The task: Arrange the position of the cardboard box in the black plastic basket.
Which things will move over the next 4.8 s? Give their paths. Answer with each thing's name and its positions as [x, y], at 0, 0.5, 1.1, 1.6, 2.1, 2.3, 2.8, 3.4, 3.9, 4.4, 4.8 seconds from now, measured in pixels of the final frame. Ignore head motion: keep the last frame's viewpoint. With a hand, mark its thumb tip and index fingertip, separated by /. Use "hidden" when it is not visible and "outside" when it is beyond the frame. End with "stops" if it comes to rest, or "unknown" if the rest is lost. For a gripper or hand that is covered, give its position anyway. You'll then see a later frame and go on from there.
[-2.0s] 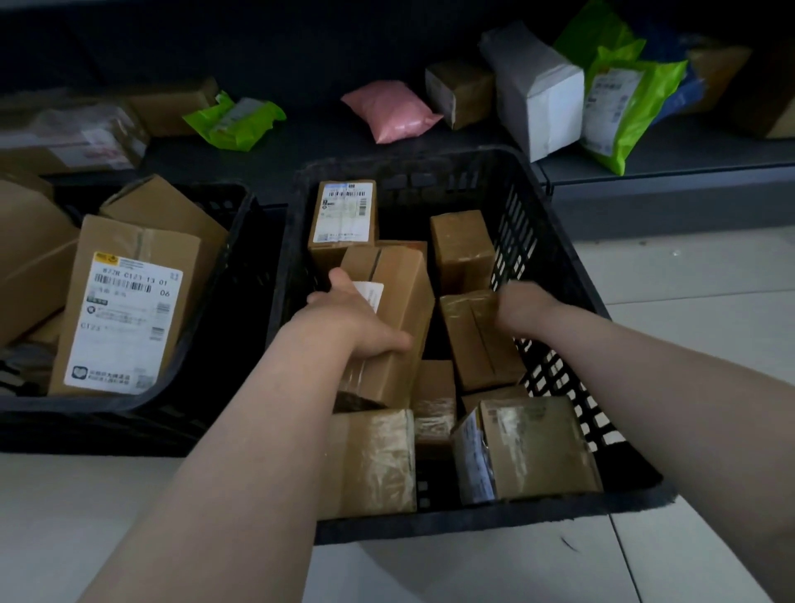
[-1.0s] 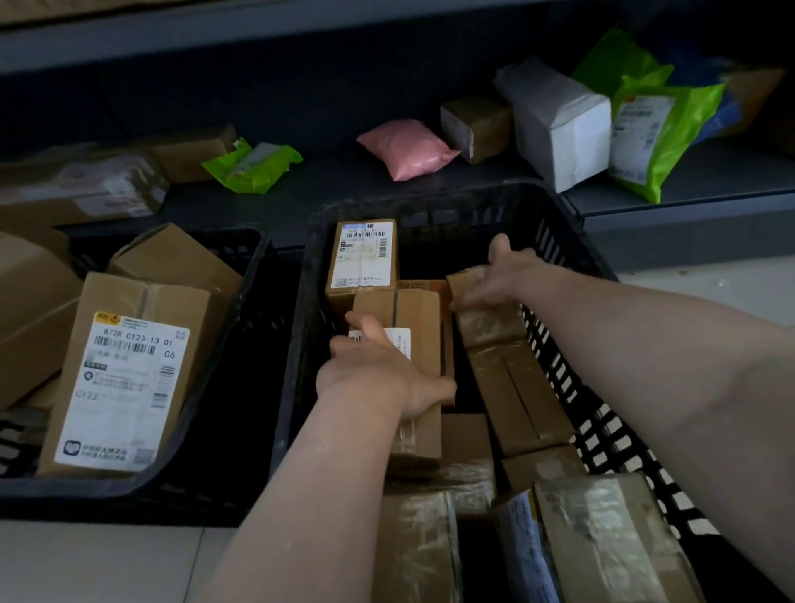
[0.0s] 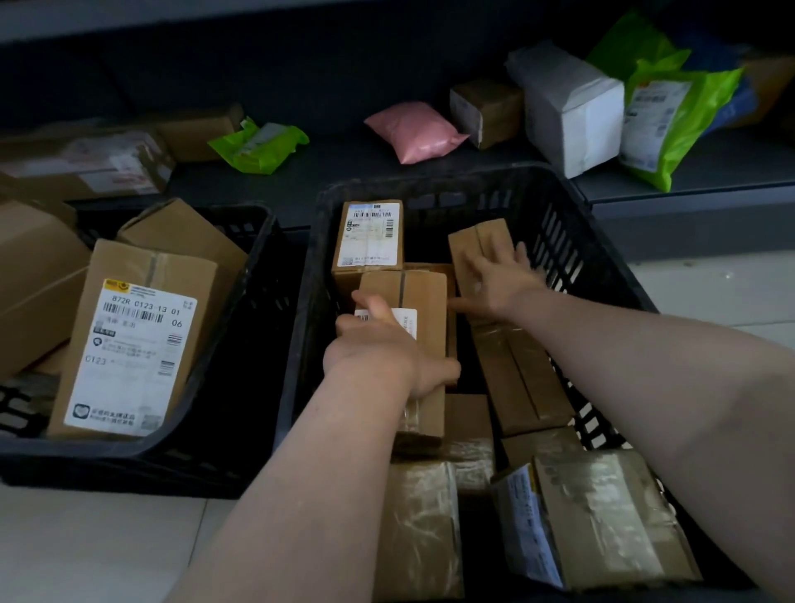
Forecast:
cardboard box with wraparound white and blue label: [404, 348] [408, 348] [510, 309] [497, 255] [501, 255] [510, 262] [512, 253] stops
small plain cardboard box: [484, 261] [498, 286] hidden hidden hidden hidden hidden hidden hidden hidden hidden
cardboard box with long white and blue label: [369, 242] [369, 242] [369, 242] [369, 242] [369, 242] [369, 242] [369, 242] [382, 249] [395, 284] [418, 324] [438, 392]
taped cardboard box with white and yellow label: [594, 520] [594, 520] [594, 520] [594, 520] [594, 520] [594, 520] [594, 520] [594, 520] [594, 520] [594, 520] [579, 428]
cardboard box with orange print: [437, 274] [437, 274] [437, 274] [437, 274] [437, 274] [437, 274] [416, 342] [422, 335] [430, 322] stops
left hand: [453, 366]/[352, 288] [459, 366]/[358, 288] [459, 281]/[470, 270] [497, 300]/[485, 250] [483, 315]/[458, 274] [486, 314]/[464, 275] [366, 303]/[328, 274] [383, 304]/[363, 274] [438, 279]/[356, 285] [432, 374]/[350, 290] [512, 332]/[503, 304]
right hand: [443, 302]/[470, 251] [519, 295]/[508, 296] [543, 276]/[524, 273] [515, 246]/[518, 243] [518, 251]/[544, 247] [545, 276]/[538, 245] [429, 302]/[417, 307] [443, 324]/[435, 318] [440, 296]/[421, 287] [529, 524]/[470, 424] [608, 441]/[531, 335]

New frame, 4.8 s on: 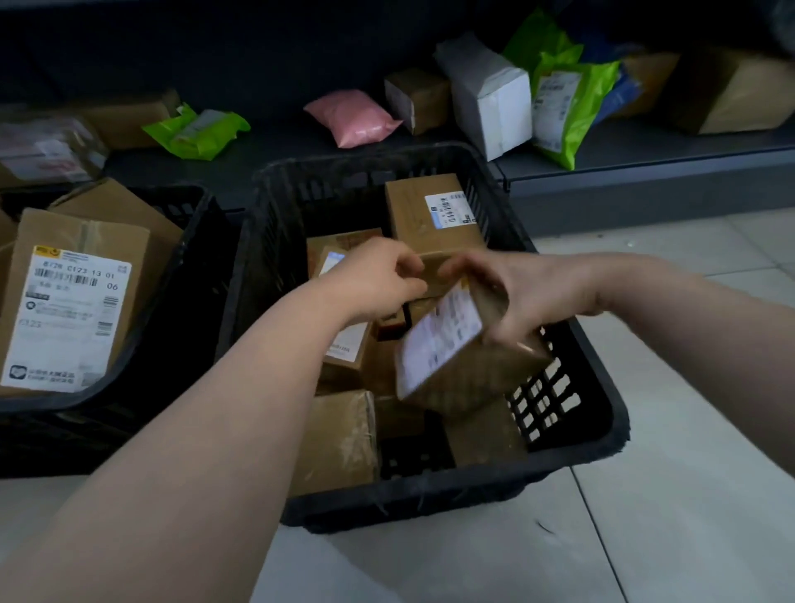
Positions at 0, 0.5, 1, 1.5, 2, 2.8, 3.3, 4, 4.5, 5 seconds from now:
cardboard box with long white and blue label: [344, 326] [344, 326] [322, 252] [469, 372] [489, 399] [489, 399] [495, 372] [453, 306] [451, 337] [494, 399]
taped cardboard box with white and yellow label: [470, 348] [447, 294] [442, 295] [457, 280] stops
tape-covered cardboard box with white label: [335, 441] [335, 441] [335, 441] [335, 441] [335, 441] [350, 409] [343, 391] [394, 438] [393, 464] [387, 470]
left hand: [424, 282]/[418, 261] [424, 330]/[419, 277] [359, 284]/[273, 205] [450, 420]/[467, 300] [315, 387]/[320, 370] [364, 418]/[352, 319] [344, 384]/[349, 300] [437, 452]/[413, 377] [362, 459]/[360, 416] [461, 384]/[444, 315]
right hand: [492, 357]/[438, 282] [505, 283]/[481, 269] [452, 275]/[432, 270] [449, 241]/[440, 246] [376, 340]/[370, 338] [416, 359]/[388, 350] [473, 379]/[415, 282] [397, 285]/[405, 179] [402, 357]/[373, 245] [463, 413]/[397, 317]

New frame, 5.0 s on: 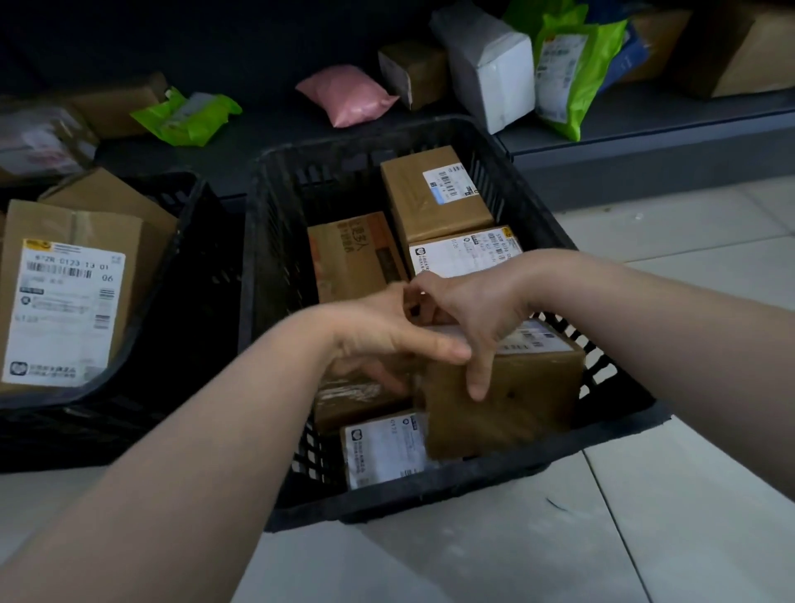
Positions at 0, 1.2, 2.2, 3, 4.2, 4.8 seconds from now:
cardboard box with long white and blue label: [503, 379] [498, 371] [569, 375] [531, 393] [567, 373] [567, 373]
black plastic basket: [429, 323] [429, 323] [429, 323] [429, 323] [469, 338] [477, 322]
left hand: [469, 365]/[449, 295] [504, 351]/[469, 379] [538, 332]/[504, 351] [591, 350]/[498, 328] [342, 287]/[322, 259] [333, 246]/[334, 214]
right hand: [472, 395]/[401, 299] [466, 299]/[463, 290] [508, 320]/[501, 309] [517, 294]/[535, 309] [529, 249]/[529, 230] [434, 225]/[429, 211]

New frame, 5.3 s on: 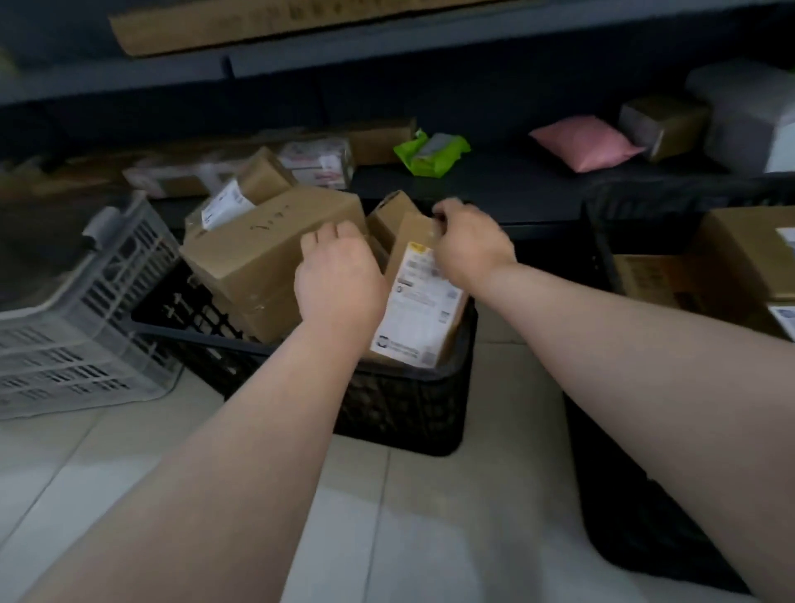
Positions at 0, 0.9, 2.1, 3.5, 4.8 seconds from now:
black plastic basket: [317, 336] [335, 335] [412, 352] [412, 375] [412, 375]
large cardboard box marked 2615: [267, 242] [308, 268] [416, 293] [439, 252] [427, 295]
cardboard box with wraparound Y007 label: [242, 196] [189, 185] [266, 244] [289, 186] [239, 117]
cardboard box with large white and yellow label: [420, 296] [460, 237] stops
left hand: [355, 258]/[346, 236] [174, 209]/[171, 205] [226, 340]/[230, 321] [319, 171]/[268, 150] [331, 335]/[275, 318]
right hand: [443, 232]/[433, 211] [283, 212]/[290, 189] [279, 251]/[312, 259] [449, 177]/[476, 118] [262, 173]/[355, 107]

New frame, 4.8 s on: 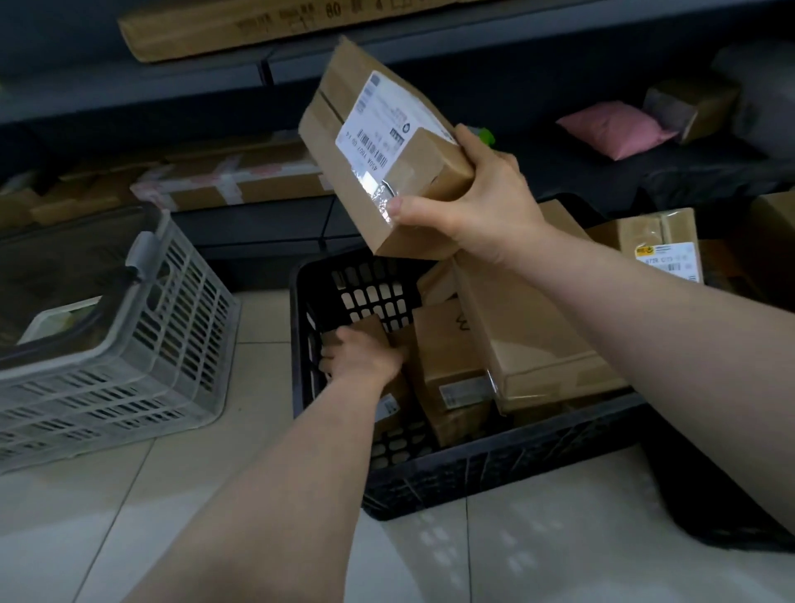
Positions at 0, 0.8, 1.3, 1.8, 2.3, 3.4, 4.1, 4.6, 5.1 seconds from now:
cardboard box with wraparound Y007 label: [385, 152] [415, 134] [530, 47] outside [675, 84] [409, 186] [407, 192] [419, 192] [411, 186]
cardboard box marked 2614: [366, 373] [357, 313] [357, 156] [609, 103] [593, 170] [569, 186] stops
flat taped cardboard box: [450, 420] [450, 420] [450, 420] [450, 420] [450, 420] [429, 416] [397, 378] [405, 378] [397, 412]
left hand: [408, 351]/[342, 337] [387, 270]/[309, 216] [290, 146]/[263, 173] [482, 76]/[457, 114] [507, 163]/[494, 171] [404, 400]/[399, 363] [368, 384]/[366, 330] [381, 384]/[386, 323] [401, 383]/[393, 359]
right hand: [388, 205]/[457, 123] [410, 173]/[460, 130] [513, 68]/[548, 79] [731, 21]/outside [618, 134]/[709, 24] [423, 242]/[446, 122] [418, 241]/[443, 124] [428, 237]/[453, 119] [421, 216]/[441, 114]

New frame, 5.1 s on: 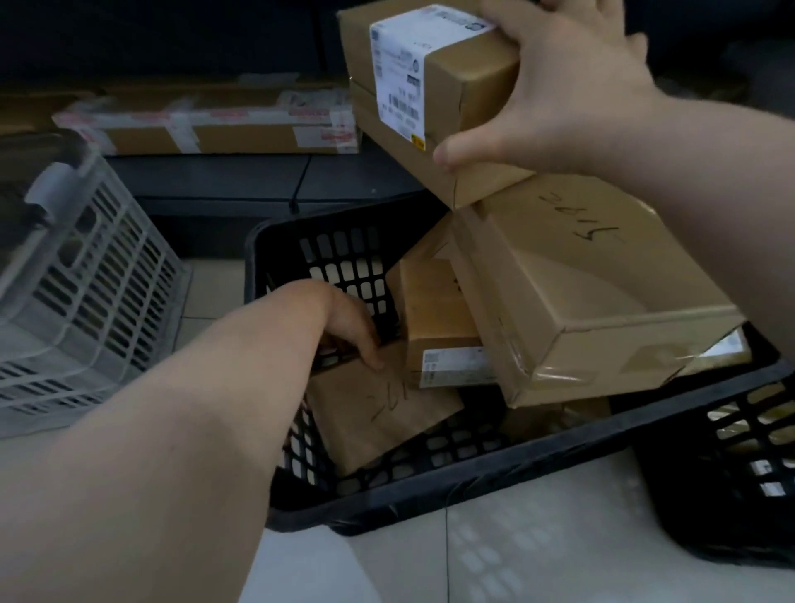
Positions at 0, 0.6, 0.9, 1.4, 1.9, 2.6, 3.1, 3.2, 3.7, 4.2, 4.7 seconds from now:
cardboard box with wraparound Y007 label: [437, 93] [431, 101] [395, 64] [418, 116] [430, 118] [429, 106] [423, 84] [415, 84] [406, 94] [362, 121] [415, 87]
flat taped cardboard box: [379, 408] [394, 494] [405, 503] stops
slim cardboard box with label and handwriting: [416, 255] [416, 255] [416, 255] [390, 314] [343, 374] [351, 355] [369, 316] [357, 346] [356, 362] [369, 345] [357, 359]
left hand: [383, 372]/[371, 344] [405, 445]/[405, 424] [347, 444]/[344, 414] [392, 355]/[373, 267] [310, 360]/[295, 316] [364, 387]/[379, 266] [367, 370]/[341, 303] [330, 418]/[318, 346] [352, 406]/[325, 322] [358, 407]/[325, 320] [329, 422]/[329, 411]
right hand: [438, 152]/[474, 18] [446, 175]/[484, 23] [416, 172]/outside [424, 233]/[471, 46] [436, 217]/[482, 42] [436, 210]/[477, 42] [417, 217]/[476, 40] [409, 220]/[470, 36] [412, 239]/[462, 60] [383, 252]/[426, 70] [431, 263]/[495, 75]

